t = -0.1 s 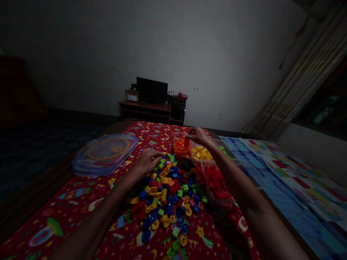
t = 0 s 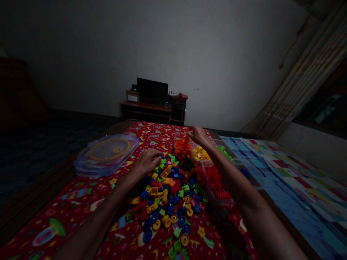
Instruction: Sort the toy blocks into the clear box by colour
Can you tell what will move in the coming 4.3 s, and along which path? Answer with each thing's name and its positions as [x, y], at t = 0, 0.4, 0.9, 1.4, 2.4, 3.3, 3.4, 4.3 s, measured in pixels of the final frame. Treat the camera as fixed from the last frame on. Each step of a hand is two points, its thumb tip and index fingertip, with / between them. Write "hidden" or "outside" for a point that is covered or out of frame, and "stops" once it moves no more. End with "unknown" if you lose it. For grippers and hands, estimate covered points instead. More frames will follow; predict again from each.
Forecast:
left hand: [161, 157]/[163, 157] [157, 158]/[160, 155] [169, 165]/[172, 163] [155, 183]/[156, 181] unknown
right hand: [188, 133]/[188, 131] [180, 161]/[176, 160] [180, 170]/[178, 168] [182, 170]/[178, 171] [206, 165]/[205, 164] [185, 178]/[184, 174] [185, 178]/[184, 175] [183, 177]/[180, 171]

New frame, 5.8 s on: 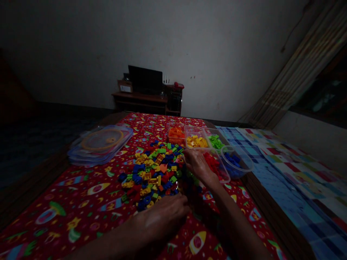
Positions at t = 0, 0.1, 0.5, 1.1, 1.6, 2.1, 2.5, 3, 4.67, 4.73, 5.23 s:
small yellow block: hidden hidden hidden hidden hidden hidden hidden [141, 145] [194, 132] hidden hidden
left hand: [182, 217]/[189, 218] [181, 209]/[185, 212] [172, 164]/[169, 154] [180, 172]/[183, 169] [180, 222]/[190, 215] [171, 161]/[175, 157] [157, 162]/[160, 156] [147, 150]/[145, 147] unknown
right hand: [185, 158]/[183, 161] [184, 159]/[183, 162] [174, 165]/[170, 161] [203, 155]/[203, 155] [193, 154]/[193, 155] [189, 161]/[186, 160] [186, 164]/[179, 157] [175, 169]/[173, 172] [191, 135]/[191, 134] [190, 135]/[191, 130] [164, 169]/[164, 169]

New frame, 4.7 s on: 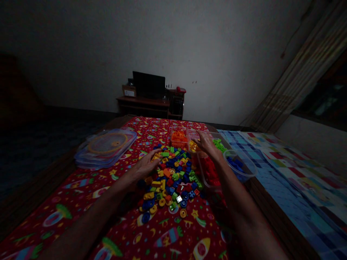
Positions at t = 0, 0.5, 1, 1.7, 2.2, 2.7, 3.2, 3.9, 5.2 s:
small yellow block: hidden [142, 158] [147, 160] [164, 162] hidden hidden hidden hidden hidden
left hand: [163, 158]/[162, 151] [150, 162]/[150, 159] [156, 163]/[156, 158] [168, 164]/[169, 160] [159, 150]/[163, 150] [158, 151]/[159, 148] [145, 166]/[148, 162] [154, 158]/[153, 154] [169, 164]/[167, 155]
right hand: [193, 139]/[194, 134] [168, 172]/[167, 172] [164, 176]/[160, 174] [171, 167]/[165, 159] unknown

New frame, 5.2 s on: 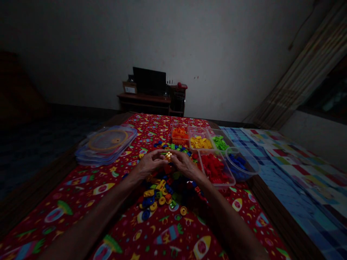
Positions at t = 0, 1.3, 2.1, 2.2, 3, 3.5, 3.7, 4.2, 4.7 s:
small yellow block: hidden hidden hidden hidden [145, 157] [145, 157] [149, 157] [166, 158] [196, 135]
left hand: [169, 161]/[168, 153] [162, 151]/[163, 151] [152, 151]/[153, 150] [150, 156]/[149, 152] [147, 159]/[148, 157] [145, 161]/[143, 160] [146, 155]/[144, 157] [166, 158]/[169, 153] [163, 155]/[163, 152]
right hand: [170, 156]/[165, 151] [211, 133]/[210, 136] [190, 138]/[186, 137] [180, 150]/[177, 149] [178, 165]/[173, 155] [183, 164]/[176, 157] [184, 166]/[176, 159] [168, 164]/[163, 155] [195, 138]/[195, 137]

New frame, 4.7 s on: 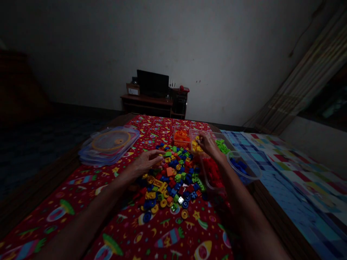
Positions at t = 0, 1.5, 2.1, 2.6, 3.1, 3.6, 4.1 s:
yellow toy wheel: [185, 214] [185, 214] [185, 214] [183, 211] [182, 208] stops
left hand: [166, 158]/[166, 155] [167, 158]/[167, 155] [144, 175]/[143, 157] [157, 195]/[157, 171] [175, 162]/[174, 152] [161, 139]/[164, 142] [168, 158]/[170, 157]
right hand: [198, 141]/[197, 141] [225, 145]/[224, 144] [184, 195]/[178, 183] [162, 196]/[159, 183] [177, 176]/[176, 165] [187, 165]/[185, 157] [191, 167]/[184, 158]

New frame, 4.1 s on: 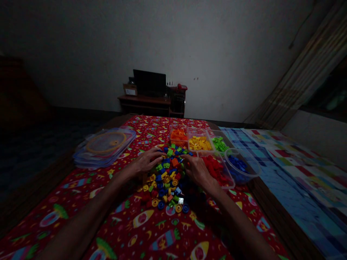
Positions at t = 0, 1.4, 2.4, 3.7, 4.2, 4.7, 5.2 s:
small blue block: hidden [167, 156] [237, 144] hidden hidden hidden hidden
small blue block: hidden hidden hidden [170, 160] [196, 143] hidden hidden
small blue block: hidden hidden hidden [143, 150] [142, 151] [146, 154] [148, 157]
left hand: [163, 158]/[166, 157] [166, 158]/[166, 156] [158, 158]/[159, 155] [148, 153]/[149, 148] [145, 153]/[148, 149] [150, 155]/[150, 152] [145, 163]/[147, 159]
right hand: [187, 166]/[180, 157] [171, 156]/[168, 153] [232, 143]/[232, 141] [172, 160]/[171, 158] [196, 146]/[190, 144] [243, 149]/[239, 145] [179, 158]/[174, 157]

